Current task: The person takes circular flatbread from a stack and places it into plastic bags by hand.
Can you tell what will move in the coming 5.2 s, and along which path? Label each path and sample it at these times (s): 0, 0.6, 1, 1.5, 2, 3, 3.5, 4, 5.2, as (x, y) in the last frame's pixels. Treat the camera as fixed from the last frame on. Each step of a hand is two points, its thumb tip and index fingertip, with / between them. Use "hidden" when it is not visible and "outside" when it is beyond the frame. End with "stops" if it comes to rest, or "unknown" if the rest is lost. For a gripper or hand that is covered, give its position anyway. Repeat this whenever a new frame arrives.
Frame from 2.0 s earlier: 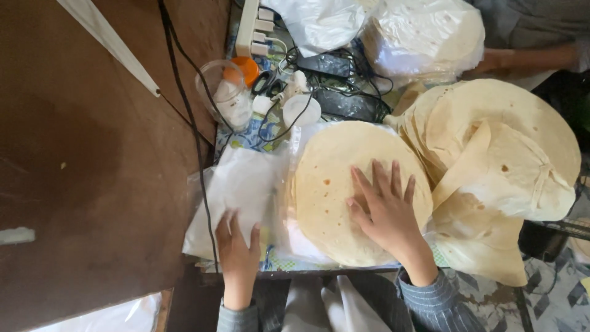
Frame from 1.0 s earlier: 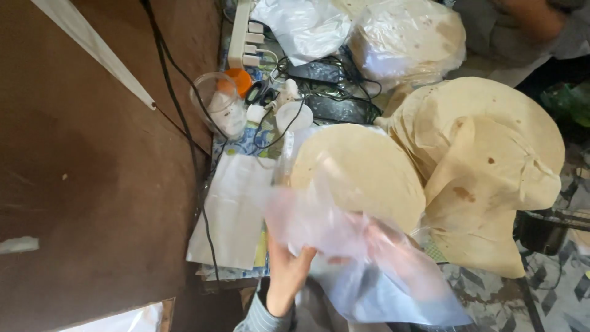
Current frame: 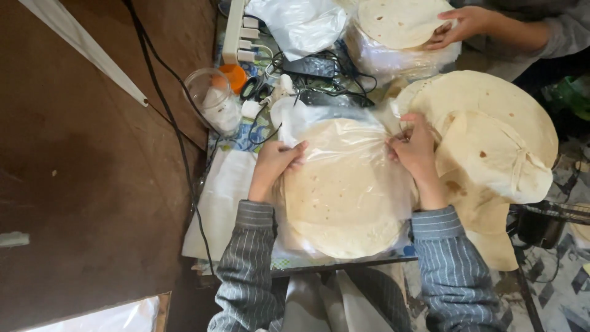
clear plastic sheet: (343, 171) (344, 179) (344, 183) (339, 182) (340, 182) (335, 178) hidden hidden hidden
round flatbread: (489, 161) (489, 161) (489, 161) (489, 161) (489, 161) (435, 265) (345, 194) (347, 193) (342, 190)
left hand: (306, 145)/(301, 158) (291, 198)/(287, 194) (302, 215)/(296, 209) (290, 227)/(292, 242) (346, 173)/(327, 149) (372, 250)/(365, 190) (295, 164)/(287, 155) (288, 169)/(277, 155) (294, 143)/(292, 139)
right hand: (388, 139)/(402, 120) (406, 201)/(399, 188) (404, 205)/(398, 189) (410, 212)/(402, 191) (358, 172)/(351, 149) (519, 262)/(484, 243) (401, 159)/(398, 146) (394, 172)/(387, 140) (324, 191)/(322, 163)

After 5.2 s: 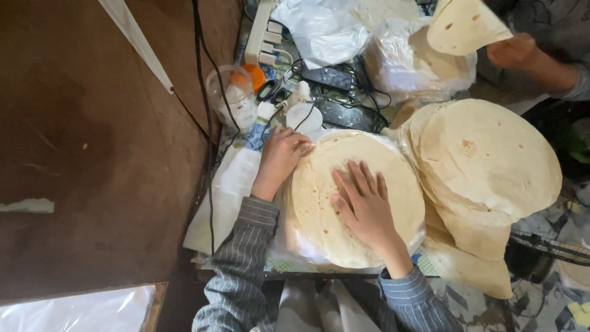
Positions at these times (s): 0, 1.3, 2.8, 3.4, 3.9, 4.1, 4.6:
clear plastic sheet: hidden hidden hidden (273, 192) (334, 182) (347, 196) (363, 194)
pile of folded plastic sheets: (224, 198) (224, 198) (235, 200) stops
left hand: (310, 147)/(308, 143) (258, 131)/(258, 128) (234, 215)/(225, 207) (270, 228)/(261, 209) (264, 206)/(265, 198) (281, 183)/(283, 186) (295, 177)/(287, 181)
right hand: (336, 197)/(337, 169) (336, 193)/(336, 167) (326, 205)/(330, 172) (264, 212)/(269, 179) (382, 160)/(379, 140) (390, 171)/(399, 154) (405, 184)/(419, 161)

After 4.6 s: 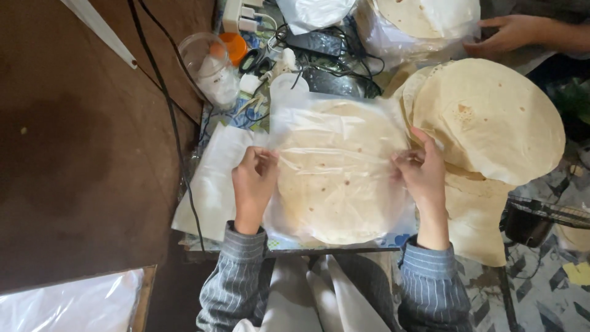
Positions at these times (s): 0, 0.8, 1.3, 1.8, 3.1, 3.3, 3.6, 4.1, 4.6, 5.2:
clear plastic sheet: (339, 171) (329, 164) (324, 157) (324, 157) (324, 157) (324, 157) hidden hidden hidden hidden
round flatbread: (491, 120) (491, 120) (491, 120) (486, 123) (387, 285) (424, 237) (343, 170) (342, 160) (341, 160) (335, 167)
left hand: (277, 154)/(269, 158) (329, 171)/(330, 160) (353, 171)/(309, 119) (349, 167)/(324, 121) (362, 246)/(368, 183) (331, 201)/(337, 188) (297, 158)/(287, 154) (286, 152)/(284, 152) (294, 176)/(287, 179) (243, 200)/(211, 190)
right hand: (395, 156)/(411, 130) (386, 164)/(385, 132) (417, 140)/(432, 106) (429, 141)/(432, 109) unknown

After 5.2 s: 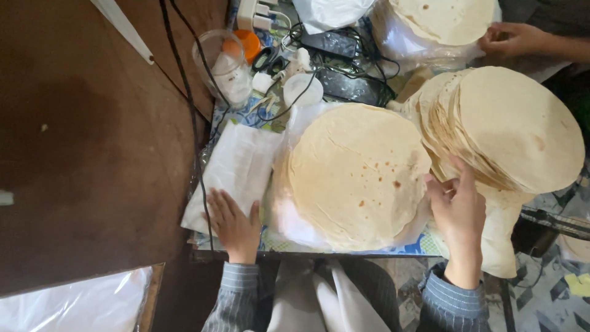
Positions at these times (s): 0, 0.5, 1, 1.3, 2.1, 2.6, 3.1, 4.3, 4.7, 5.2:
clear plastic sheet: hidden (289, 180) (328, 217) (382, 161) (366, 197) (370, 171) (360, 174) (359, 176) (366, 174) (366, 174)
left hand: (255, 203)/(224, 190) (309, 221)/(305, 200) (323, 217)/(320, 210) (323, 178)/(324, 164) (375, 194)/(375, 186) (317, 132)/(315, 139) (307, 159)/(309, 166) (296, 209)/(298, 209) (333, 180)/(315, 153) (361, 176)/(311, 132)
right hand: (427, 180)/(449, 159) (311, 208)/(309, 181) (375, 200)/(352, 197) (428, 154)/(416, 149) (372, 197)/(372, 167) (429, 136)/(422, 134) (430, 163)/(426, 150) (431, 218)/(434, 221) (407, 176)/(410, 156) (459, 126)/(486, 108)

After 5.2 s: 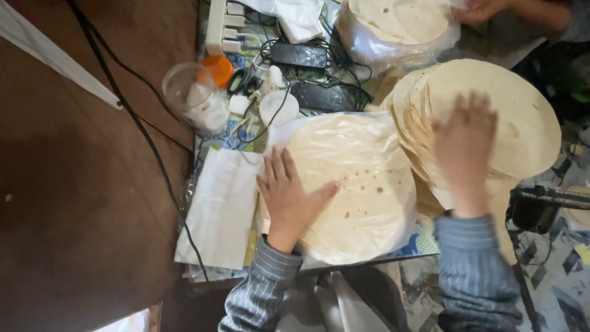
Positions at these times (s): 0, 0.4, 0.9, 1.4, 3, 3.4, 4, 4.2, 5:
round flatbread: (496, 119) (496, 119) (487, 124) (491, 126) hidden (411, 300) (338, 192) (338, 184) (338, 185)
left hand: (336, 185)/(282, 147) (333, 185)/(280, 147) (332, 183)/(279, 146) (332, 184)/(279, 147) (352, 306)/(368, 226) outside/(376, 305) (289, 176)/(284, 176) (283, 180)/(277, 180) (230, 219)/(197, 212)
right hand: (425, 124)/(448, 104) (440, 134)/(454, 115) (462, 133)/(461, 128) (495, 127)/(491, 126) unknown

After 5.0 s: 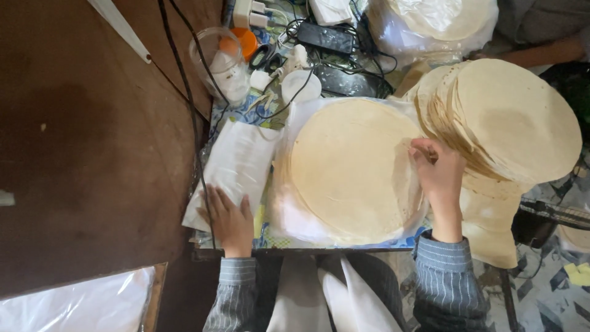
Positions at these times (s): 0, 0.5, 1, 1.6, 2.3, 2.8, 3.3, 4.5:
clear plastic sheet: hidden (242, 173) (269, 194) (340, 167) (361, 179) (358, 167) (356, 169) (365, 174)
pile of folded plastic sheets: (232, 177) (220, 178) (229, 188) (225, 189) (234, 178) stops
left hand: (245, 196)/(214, 186) (242, 199)/(232, 200) (279, 215)/(263, 204) (259, 200)/(254, 186) (299, 150)/(283, 144) (303, 113)/(295, 116) (308, 185)/(288, 151) (348, 161)/(314, 123)
right hand: (413, 151)/(413, 142) (385, 158)/(381, 149) (274, 203)/(263, 176) (421, 128)/(419, 122) (419, 152)/(413, 130) (418, 156)/(416, 127) (420, 199)/(429, 154) (464, 120)/(483, 110)

